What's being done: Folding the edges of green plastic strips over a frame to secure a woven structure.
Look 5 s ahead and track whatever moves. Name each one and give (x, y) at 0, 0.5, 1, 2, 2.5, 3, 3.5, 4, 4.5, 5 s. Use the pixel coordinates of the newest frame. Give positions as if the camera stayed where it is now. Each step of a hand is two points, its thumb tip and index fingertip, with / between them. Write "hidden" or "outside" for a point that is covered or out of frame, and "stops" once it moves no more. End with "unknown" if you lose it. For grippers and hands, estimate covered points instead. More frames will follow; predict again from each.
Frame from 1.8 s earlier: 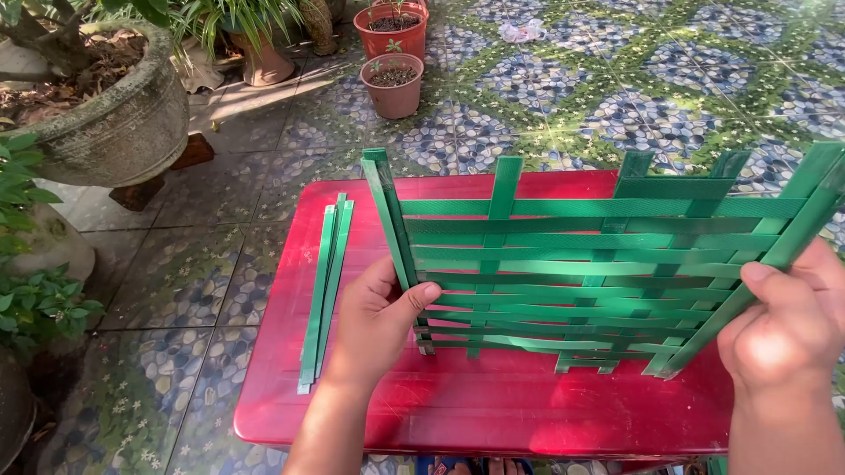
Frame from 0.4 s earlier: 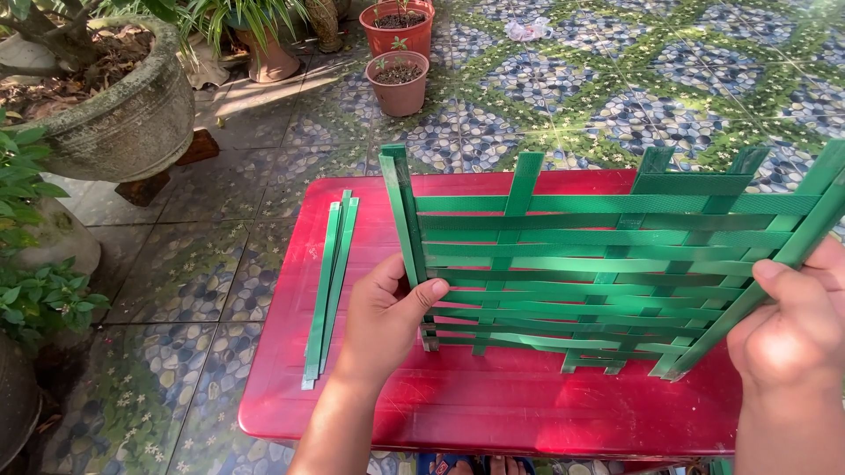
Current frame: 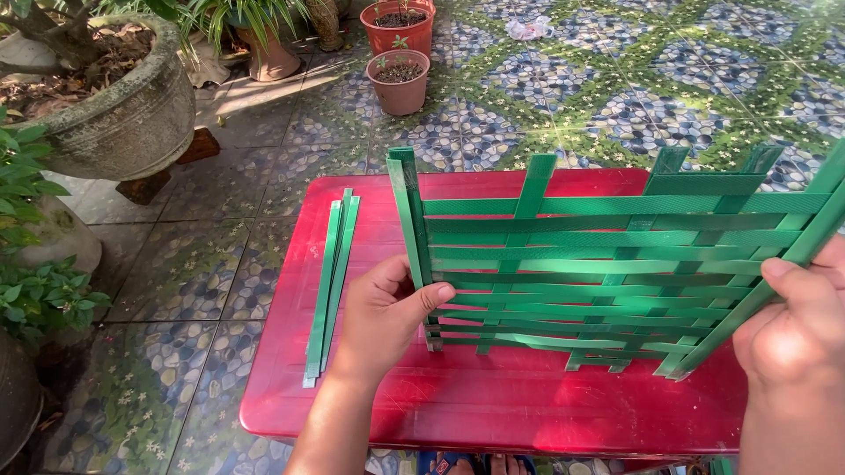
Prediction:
green woven plastic strip panel: (598, 268) (593, 264) (589, 262) (586, 262) (588, 262) (586, 261) (582, 258) (577, 256) (572, 251) (580, 245)
left hand: (449, 289)/(445, 277) (446, 279)/(455, 255) (457, 293)/(451, 246) (457, 295)/(449, 266) (455, 289)/(455, 256) (451, 281)/(452, 244) (436, 272)/(443, 244) (435, 268)/(434, 243) (442, 284)/(437, 255) (438, 277)/(441, 259)
right hand: (778, 266)/(787, 209) (773, 267)/(774, 217) (768, 266)/(761, 221) (763, 268)/(759, 223) (764, 269)/(761, 227) (764, 270)/(761, 229) (755, 269)/(749, 223) (752, 273)/(751, 228) (742, 271)/(735, 236) (744, 265)/(740, 233)

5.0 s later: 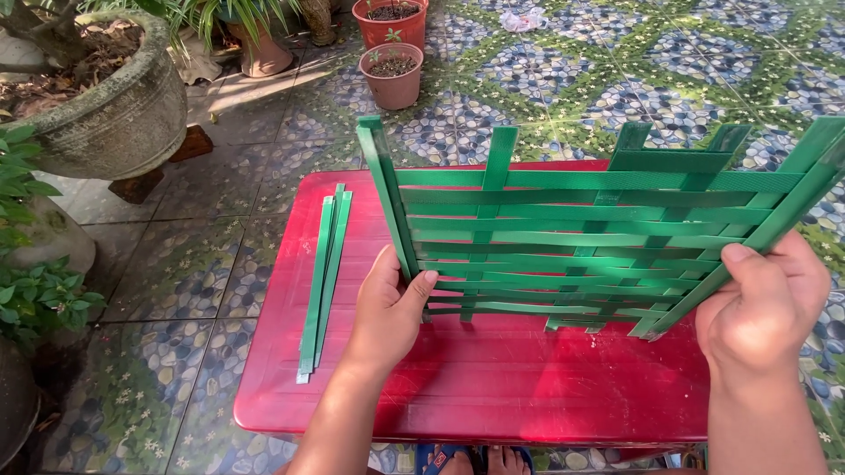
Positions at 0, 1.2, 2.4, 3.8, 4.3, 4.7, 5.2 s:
left hand: (430, 271)/(433, 253) (455, 282)/(450, 261) (433, 283)/(447, 263) (436, 275)/(451, 247) (438, 274)/(442, 245) (430, 274)/(438, 246) (446, 287)/(445, 248)
right hand: (736, 254)/(732, 222) (741, 253)/(743, 216) (745, 248)/(746, 222) (743, 247)/(746, 220) (730, 250)/(739, 204) (734, 252)/(738, 205) (728, 254)/(723, 212)

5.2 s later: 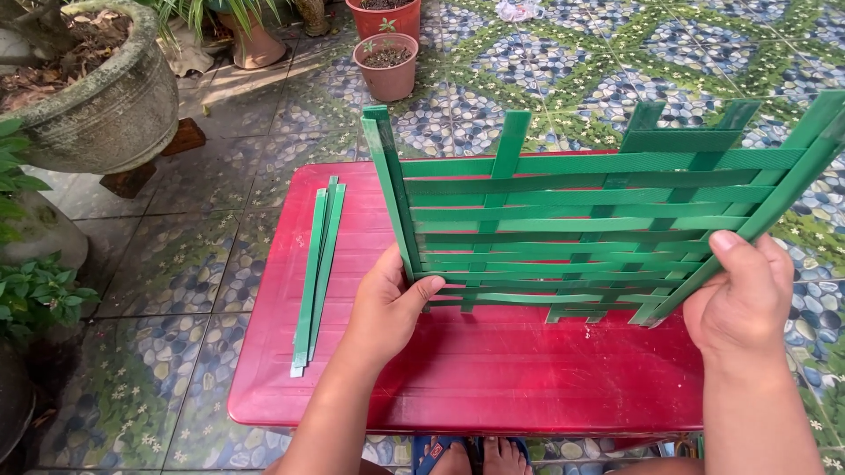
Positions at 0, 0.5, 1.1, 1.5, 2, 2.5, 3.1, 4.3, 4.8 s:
left hand: (439, 278)/(437, 239) (447, 280)/(442, 247) (440, 272)/(444, 245) (441, 271)/(438, 246) (438, 267)/(434, 237) (423, 264)/(427, 235) (433, 282)/(428, 259) (436, 281)/(437, 262) (425, 281)/(436, 265)
right hand: (721, 242)/(716, 200) (707, 244)/(705, 212) (705, 244)/(703, 212) (703, 245)/(702, 214) (702, 245)/(699, 216) (695, 248)/(693, 210) (700, 244)/(693, 208) (706, 246)/(707, 208) (708, 247)/(708, 207)

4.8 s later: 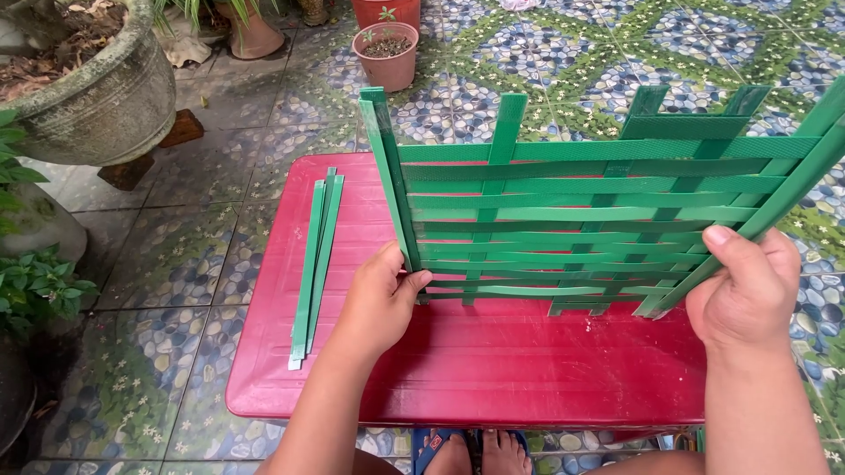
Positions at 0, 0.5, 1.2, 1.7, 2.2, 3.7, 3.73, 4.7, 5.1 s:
left hand: (425, 273)/(435, 257) (418, 274)/(433, 253) (420, 274)/(433, 254) (423, 275)/(438, 252) (429, 275)/(442, 253) (419, 276)/(435, 250) (418, 276)/(435, 249) (412, 248)/(421, 230) (402, 241)/(416, 226)

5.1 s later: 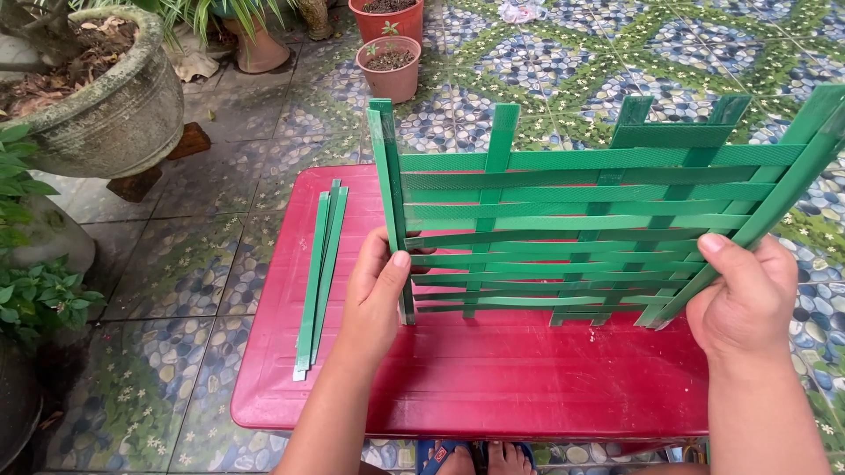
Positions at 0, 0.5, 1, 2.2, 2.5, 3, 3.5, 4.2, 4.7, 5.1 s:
green woven plastic strip panel: (566, 222) (559, 226) (554, 230) (504, 256) (462, 259) (450, 273) (483, 317) (495, 329) stops
left hand: (404, 253)/(418, 238) (391, 239)/(414, 230) (391, 239)/(413, 212) (347, 292)/(422, 328) (420, 293)/(404, 307) (417, 291)/(413, 293) (450, 357)/(451, 372) (553, 416)/(530, 421) (609, 310)/(617, 278) (611, 307)/(610, 274)
right hand: (710, 244)/(708, 213) (702, 244)/(700, 210) (695, 240)/(693, 208) (478, 145)/(475, 118) (419, 149)/(415, 120) (661, 309)/(643, 301) (642, 320)/(645, 310) (650, 294)/(644, 282) (626, 298)/(638, 279) (618, 300)/(635, 280)

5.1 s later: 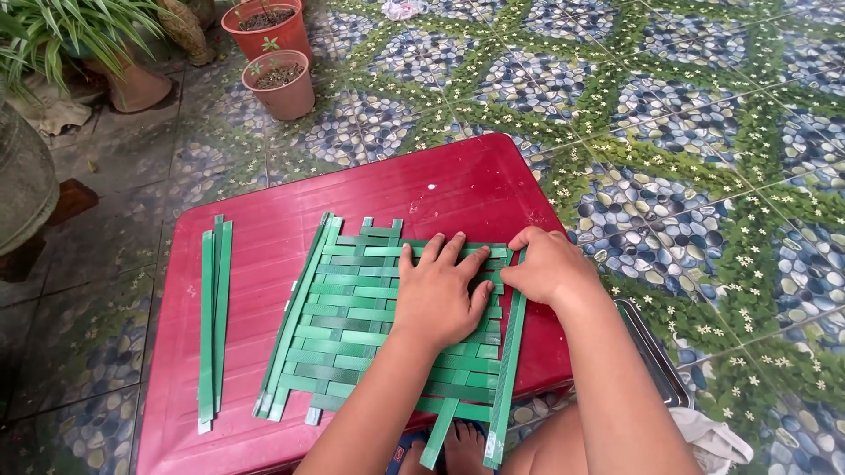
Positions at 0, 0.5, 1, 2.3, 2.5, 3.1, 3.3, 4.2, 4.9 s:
right hand: (497, 273)/(513, 250) (502, 274)/(513, 251) (513, 265)/(510, 254) (508, 270)/(510, 255) (511, 269)/(510, 257) (518, 263)/(503, 263) stops

